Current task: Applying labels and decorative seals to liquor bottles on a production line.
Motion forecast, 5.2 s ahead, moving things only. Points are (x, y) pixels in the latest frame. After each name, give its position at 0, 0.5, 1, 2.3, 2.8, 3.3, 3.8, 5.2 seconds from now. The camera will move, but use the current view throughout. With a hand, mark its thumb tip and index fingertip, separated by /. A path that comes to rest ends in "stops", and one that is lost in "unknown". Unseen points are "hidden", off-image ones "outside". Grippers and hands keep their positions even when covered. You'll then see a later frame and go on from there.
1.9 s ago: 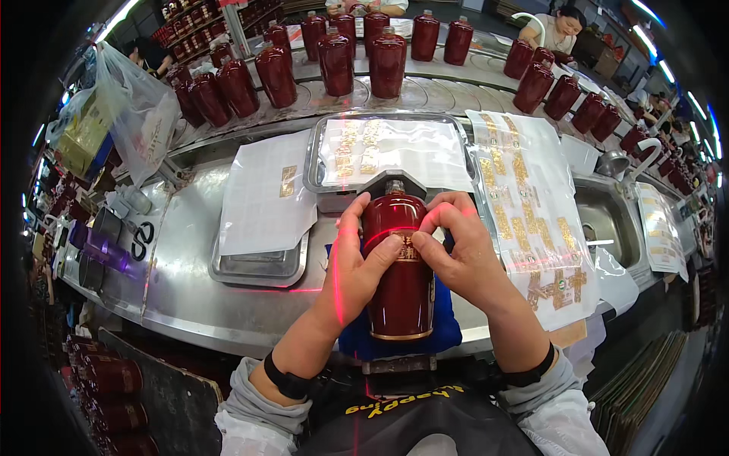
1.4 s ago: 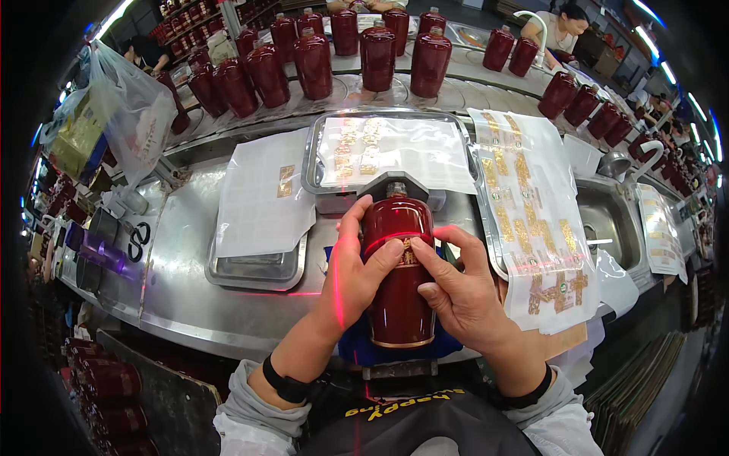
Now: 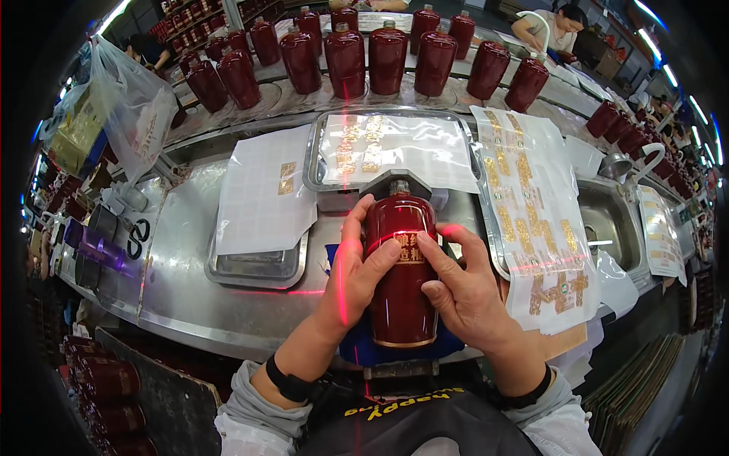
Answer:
dark red liquor bottle: (402, 269) (401, 269) (403, 269) (400, 268) (399, 269) (401, 269) (402, 270) (121, 383)
green squeegee: hidden hidden hidden (404, 266) (397, 233) (442, 178) (429, 263) (454, 244)
left hand: (394, 241)/(374, 199) (396, 247)/(372, 202) (397, 248)/(374, 202) (366, 241)/(370, 205) (348, 237)/(369, 209) (355, 272)/(356, 223) (383, 218)/(382, 179) (77, 366)/(80, 360)
right hand: (423, 287)/(423, 238) (423, 291)/(420, 243) (424, 290)/(422, 244) (423, 286)/(411, 274) (407, 242)/(406, 230) (427, 194)/(439, 177) (431, 254)/(436, 238) (456, 231)/(452, 205)

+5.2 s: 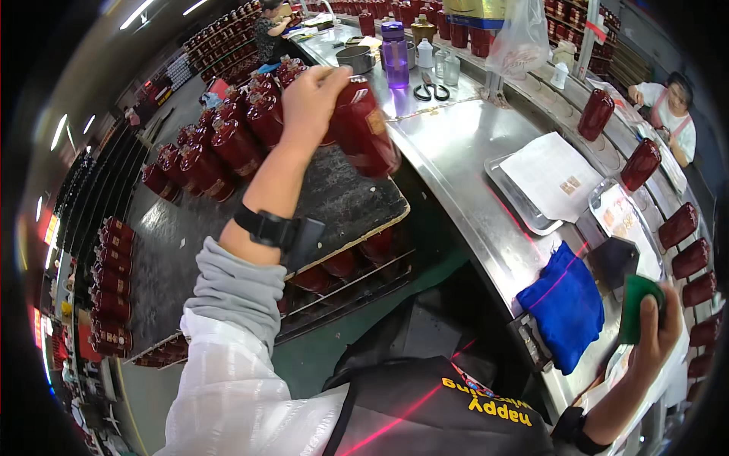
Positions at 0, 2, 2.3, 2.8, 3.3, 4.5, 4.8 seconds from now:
dark red liquor bottle: (596, 114) (596, 114) (697, 238) (714, 265) (566, 324) (535, 325) (534, 336)
left hand: (348, 72)/(343, 75) (381, 126)/(381, 99) (444, 155)/(450, 137) (541, 195)/(551, 179) (651, 281)/(647, 292) (616, 283)/(610, 269) (613, 286)/(604, 265)
right hand: (651, 299)/(654, 290) (711, 283)/(718, 265) (699, 242)/(706, 230) (710, 263)/(713, 268) (663, 285)/(656, 285) (658, 299)/(656, 281) (637, 255)/(630, 237)

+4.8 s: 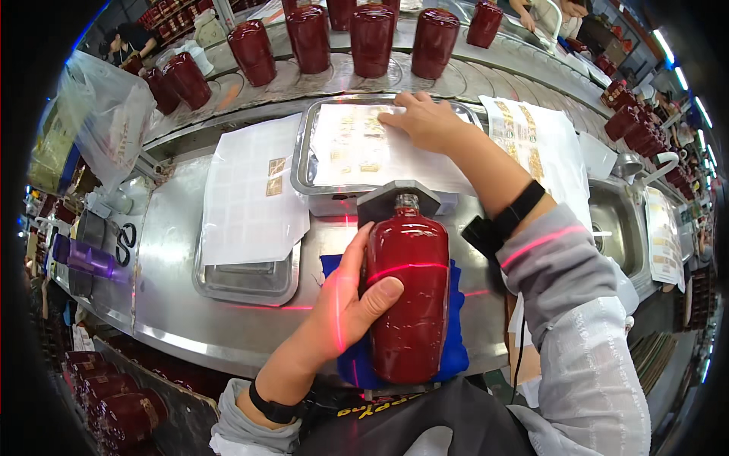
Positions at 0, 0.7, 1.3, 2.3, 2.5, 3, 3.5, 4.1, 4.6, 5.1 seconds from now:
dark red liquor bottle: (407, 294) (406, 293) (401, 281) stops
green squeegee: hidden hidden (489, 250) (446, 243) (444, 240) hidden hidden hidden hidden hidden
gold logo and two-character decal: hidden (468, 137) (439, 286) (410, 272) stops
left hand: (400, 283)/(375, 224) (397, 284)/(378, 220) (376, 257)/(400, 224) (411, 298)/(359, 223) (411, 299)/(359, 223) (411, 302)/(358, 224) (406, 300)/(359, 224) (402, 294)/(360, 222) (399, 289)/(361, 222) (400, 232)/(393, 209)
right hand: (412, 128)/(387, 120) (475, 126)/(486, 125) (451, 255)/(461, 248) (407, 257)/(425, 239) (408, 249)/(425, 234) (430, 299)/(425, 257) (427, 299)/(423, 256) (428, 298)/(423, 255) (424, 283)/(426, 233) (427, 289)/(428, 242)

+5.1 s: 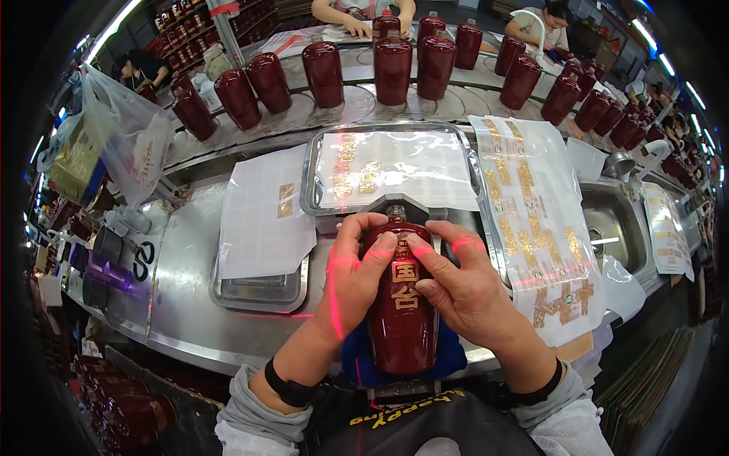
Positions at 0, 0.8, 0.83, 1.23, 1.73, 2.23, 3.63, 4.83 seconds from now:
green squeegee: hidden hidden hidden (437, 237) (454, 243) (404, 285) (428, 270) (438, 290)
left hand: (390, 237)/(385, 220) (392, 239)/(385, 222) (392, 239)/(385, 222) (393, 239)/(385, 222) (393, 262)/(380, 215) (348, 246)/(352, 203) (393, 323)/(387, 265) (398, 341)/(391, 280)
right hand: (417, 287)/(414, 243) (416, 283)/(414, 239) (415, 283)/(414, 239) (444, 215)/(446, 191) (453, 218)/(450, 212) (432, 283)/(419, 273) (430, 252)/(428, 249) (438, 269)/(434, 268)

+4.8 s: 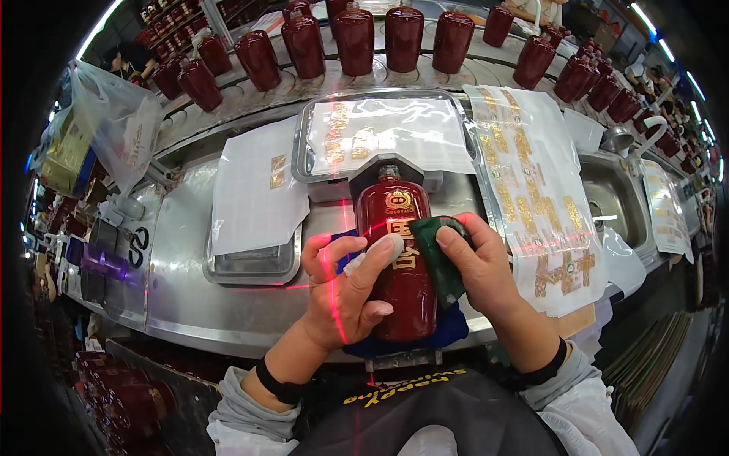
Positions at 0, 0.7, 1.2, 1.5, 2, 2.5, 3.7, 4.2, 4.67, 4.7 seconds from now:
dark red liquor bottle: (396, 259) (396, 256) (392, 259) (389, 258) (380, 258) (374, 258) (406, 254) stops
green squeegee: (440, 254) (442, 260) (519, 214) (548, 220) (577, 226) (594, 230) hidden hidden (580, 253) (572, 256)
gold band decal with green seal: hidden hidden (588, 231) (573, 228) (571, 226) (576, 228) (601, 262) (622, 280) (599, 261) (621, 270)
left hand: (401, 307)/(391, 243) (406, 337)/(414, 265) (374, 258)/(365, 189) (363, 277)/(350, 209) (359, 285)/(337, 210) (348, 276)/(325, 207) (554, 276)/(576, 244) (588, 255)/(585, 246) (553, 220)/(554, 227) (552, 220)/(553, 228)
right hand: (439, 232)/(435, 232) (445, 236)/(435, 237) (520, 226)/(520, 200) (580, 219)/(568, 207) (565, 210)/(573, 213) (576, 201)/(577, 211) (586, 269)/(588, 267) (577, 280)/(572, 257) (552, 276)/(564, 263) (544, 285)/(556, 267)

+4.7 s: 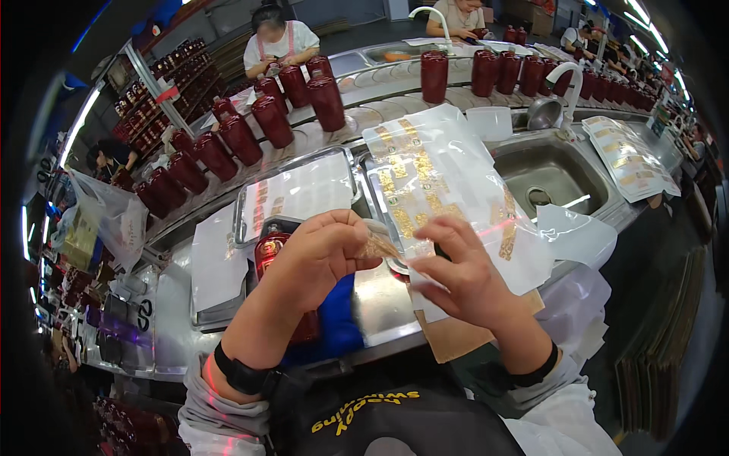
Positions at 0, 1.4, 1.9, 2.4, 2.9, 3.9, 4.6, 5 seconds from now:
green squeegee: (442, 251) (416, 216) (411, 186) (406, 164) (402, 145) (293, 179) (365, 293) hidden
gold band decal with green seal: (382, 246) (306, 193) (253, 189) (241, 197) (310, 145) (234, 257) (272, 321) (282, 308)
left hand: (360, 227)/(367, 233) (256, 182)/(264, 183) (252, 166)/(259, 167) (217, 165)/(234, 169) (268, 157)/(271, 162) (261, 232)/(269, 204) (271, 331)/(267, 323) (276, 311)/(273, 318)
right hand: (422, 286)/(420, 266) (395, 181)/(398, 196) (334, 190)/(325, 158) (304, 223)/(303, 234) (383, 116)/(389, 126) (274, 212)/(291, 196) (341, 300)/(354, 297) (348, 287)/(360, 286)

